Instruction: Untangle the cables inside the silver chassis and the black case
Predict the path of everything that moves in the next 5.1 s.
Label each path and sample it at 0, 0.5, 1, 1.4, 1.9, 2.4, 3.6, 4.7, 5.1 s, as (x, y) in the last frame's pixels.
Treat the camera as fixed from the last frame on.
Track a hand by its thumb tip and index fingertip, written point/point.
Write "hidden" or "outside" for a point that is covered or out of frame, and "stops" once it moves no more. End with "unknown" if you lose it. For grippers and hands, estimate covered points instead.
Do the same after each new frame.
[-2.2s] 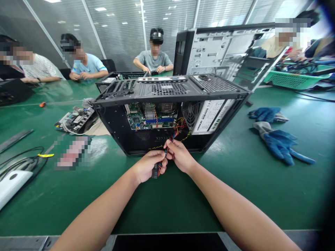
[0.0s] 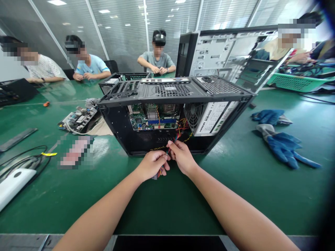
left hand: (169, 157)/(169, 161) (166, 155)/(173, 156) (167, 154)/(170, 156) (166, 153)/(171, 155) (167, 152)/(169, 156) (168, 150)/(169, 157) (170, 153)/(167, 161) (169, 152)/(167, 162) (167, 154)/(165, 161)

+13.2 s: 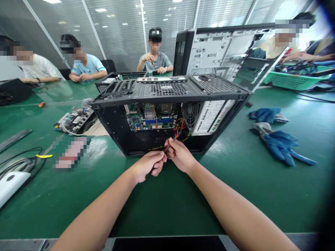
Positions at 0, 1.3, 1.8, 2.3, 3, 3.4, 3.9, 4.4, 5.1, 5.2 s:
left hand: (164, 152)/(164, 161) (166, 153)/(165, 162) (166, 154)/(166, 162) (166, 154)/(166, 162) (165, 155)/(165, 161) (166, 156)/(164, 162) (163, 157)/(162, 158) (166, 155)/(165, 157) (168, 159)/(167, 156) (172, 160)/(170, 159)

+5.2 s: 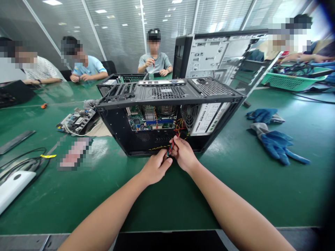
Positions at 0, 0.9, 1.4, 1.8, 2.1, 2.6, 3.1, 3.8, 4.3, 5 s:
multicolored power cable bundle with black connector: (171, 149) (171, 149) (173, 143) (173, 143) (174, 142) (175, 142) (173, 143) stops
left hand: (172, 159)/(170, 158) (173, 145)/(177, 153) (173, 148)/(172, 155) (174, 147)/(171, 155) (173, 143)/(170, 152) (175, 144)/(171, 152) (174, 145)/(171, 153) (173, 145)/(171, 155) (173, 146)/(170, 155) (171, 148)/(171, 156)
right hand: (174, 135)/(172, 142) (173, 135)/(172, 144) (172, 136)/(174, 144) (174, 134)/(173, 142) (177, 132)/(169, 135) (178, 131)/(175, 139) (175, 132)/(173, 141) stops

